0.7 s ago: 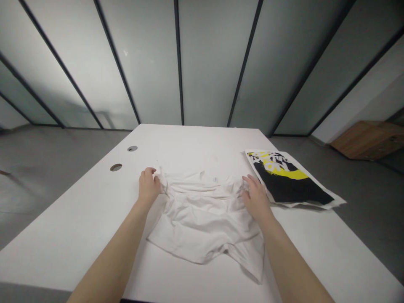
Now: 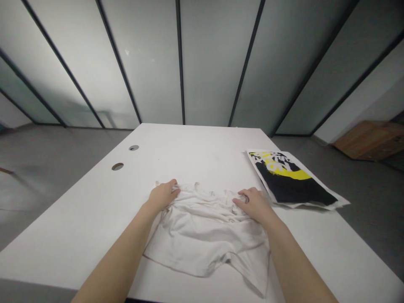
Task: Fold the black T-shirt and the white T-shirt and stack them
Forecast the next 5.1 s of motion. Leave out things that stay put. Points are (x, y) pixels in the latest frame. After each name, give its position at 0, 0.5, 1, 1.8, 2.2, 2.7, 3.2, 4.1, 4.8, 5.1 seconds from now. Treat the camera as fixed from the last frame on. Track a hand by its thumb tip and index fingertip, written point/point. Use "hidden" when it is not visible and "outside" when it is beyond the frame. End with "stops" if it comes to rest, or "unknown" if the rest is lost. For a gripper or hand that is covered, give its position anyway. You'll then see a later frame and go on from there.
white T-shirt: (206, 231) (206, 227) (206, 231) (206, 229) (207, 223) (207, 226) (205, 228) (202, 228) (203, 206) (203, 208)
left hand: (177, 191)/(176, 187) (165, 178)/(166, 175) (170, 183)/(170, 178) (173, 180)/(167, 178) (167, 175)/(163, 173) (173, 175)/(170, 178) (174, 181)/(174, 182) (155, 194)/(151, 199) (186, 195)/(188, 186) (185, 206)/(185, 191)
right hand: (235, 200)/(238, 196) (249, 188)/(249, 184) (239, 194)/(240, 198) (243, 197)/(240, 194) (256, 185)/(252, 189) (247, 190)/(248, 188) (235, 198)/(238, 186) (250, 216)/(253, 223) (218, 209)/(216, 194) (220, 224)/(220, 197)

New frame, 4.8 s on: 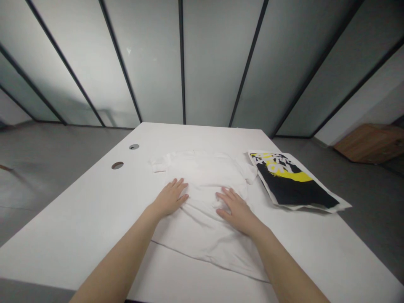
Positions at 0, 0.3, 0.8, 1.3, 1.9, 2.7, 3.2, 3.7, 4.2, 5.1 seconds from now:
white T-shirt: (203, 207) (203, 209) (204, 192) (201, 174) (200, 197) (199, 178) (199, 196) (199, 196) (199, 206) (197, 211)
left hand: (186, 195)/(188, 186) (185, 207)/(185, 192) (195, 178)/(187, 168) (183, 159)/(183, 156) (185, 198)/(181, 184) (186, 169)/(185, 163) (184, 198)/(180, 184) (187, 181)/(182, 171) (176, 188)/(175, 180) (193, 190)/(188, 180)
right hand: (218, 210)/(216, 195) (220, 226)/(220, 198) (207, 183)/(212, 172) (215, 163)/(215, 166) (205, 202)/(211, 186) (207, 171)/(209, 165) (210, 203)/(213, 189) (210, 186)/(213, 176) (224, 187)/(225, 180) (204, 188)/(207, 180)

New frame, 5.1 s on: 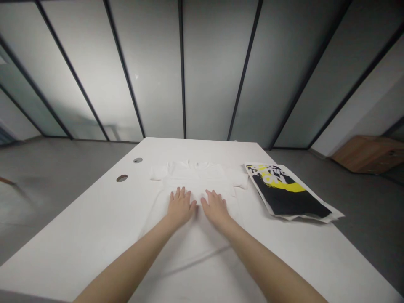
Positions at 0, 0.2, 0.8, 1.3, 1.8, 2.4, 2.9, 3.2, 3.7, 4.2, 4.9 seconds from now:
white T-shirt: (198, 223) (195, 223) (197, 227) (197, 232) (195, 229) (198, 235) (197, 234) (198, 236) (197, 232) (196, 221) (199, 221)
left hand: (193, 201)/(189, 192) (193, 190)/(188, 182) (191, 197)/(186, 189) (196, 210)/(189, 197) (175, 183)/(172, 178) (179, 196)/(172, 187) (171, 182)/(167, 176) (159, 188)/(153, 181) (188, 190)/(181, 181) (182, 177)/(177, 172) (174, 178)/(166, 176)
right hand: (204, 199)/(207, 192) (202, 193)/(208, 185) (205, 203)/(208, 193) (203, 214)/(208, 201) (216, 189)/(220, 182) (213, 199)/(220, 189) (218, 185)/(221, 177) (225, 189)/(227, 184) (206, 193)/(211, 183) (207, 179)/(208, 173) (235, 181)/(243, 177)

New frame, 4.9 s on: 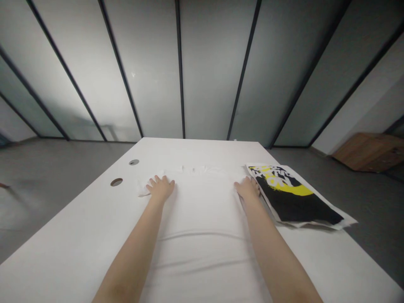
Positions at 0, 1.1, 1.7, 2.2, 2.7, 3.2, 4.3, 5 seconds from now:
left hand: (172, 181)/(164, 179) (185, 187)/(178, 179) stops
right hand: (236, 183)/(245, 179) (233, 171)/(232, 168) (223, 182)/(221, 183) (215, 186)/(215, 180) (218, 172)/(221, 169) (223, 168)/(224, 168) (212, 176)/(210, 174) (213, 172)/(212, 166)

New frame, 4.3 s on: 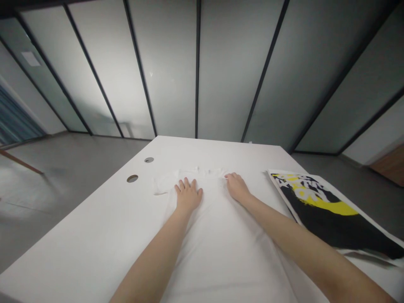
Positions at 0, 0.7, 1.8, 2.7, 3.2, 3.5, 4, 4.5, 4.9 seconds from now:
white T-shirt: (215, 229) (214, 230) (201, 229) (202, 231) (203, 227) (201, 228) stops
left hand: (201, 190)/(193, 180) (201, 190)/(194, 181) (160, 181)/(158, 180) (181, 181)/(180, 182) (175, 195)/(177, 185) (175, 196)/(178, 187) (176, 189)/(177, 188) (173, 191)/(177, 191) (177, 187)/(177, 192)
right hand: (229, 180)/(226, 177) (230, 176)/(229, 169) (227, 183)/(231, 182) (220, 184)/(219, 180) (187, 175)/(183, 173) (186, 171)/(182, 170) (189, 177)/(190, 169) (195, 175)/(196, 169) (194, 177)/(196, 178)

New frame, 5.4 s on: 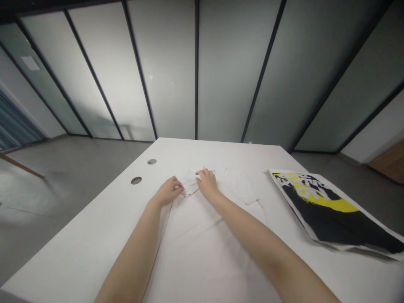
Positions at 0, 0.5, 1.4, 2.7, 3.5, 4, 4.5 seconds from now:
white T-shirt: (208, 231) (208, 229) (220, 240) (217, 231) (218, 228) (221, 231) (221, 217)
left hand: (183, 189)/(183, 191) (182, 191)/(183, 186) (198, 201)/(190, 191) (203, 179)/(197, 170) (202, 177)/(198, 168) (208, 210)/(199, 194) (194, 179)/(196, 175)
right hand: (198, 179)/(195, 174) (189, 191)/(189, 181) (234, 202)/(240, 192) (236, 182)/(240, 175) (239, 178)/(240, 173) (239, 212)/(243, 199) (250, 183)/(246, 179)

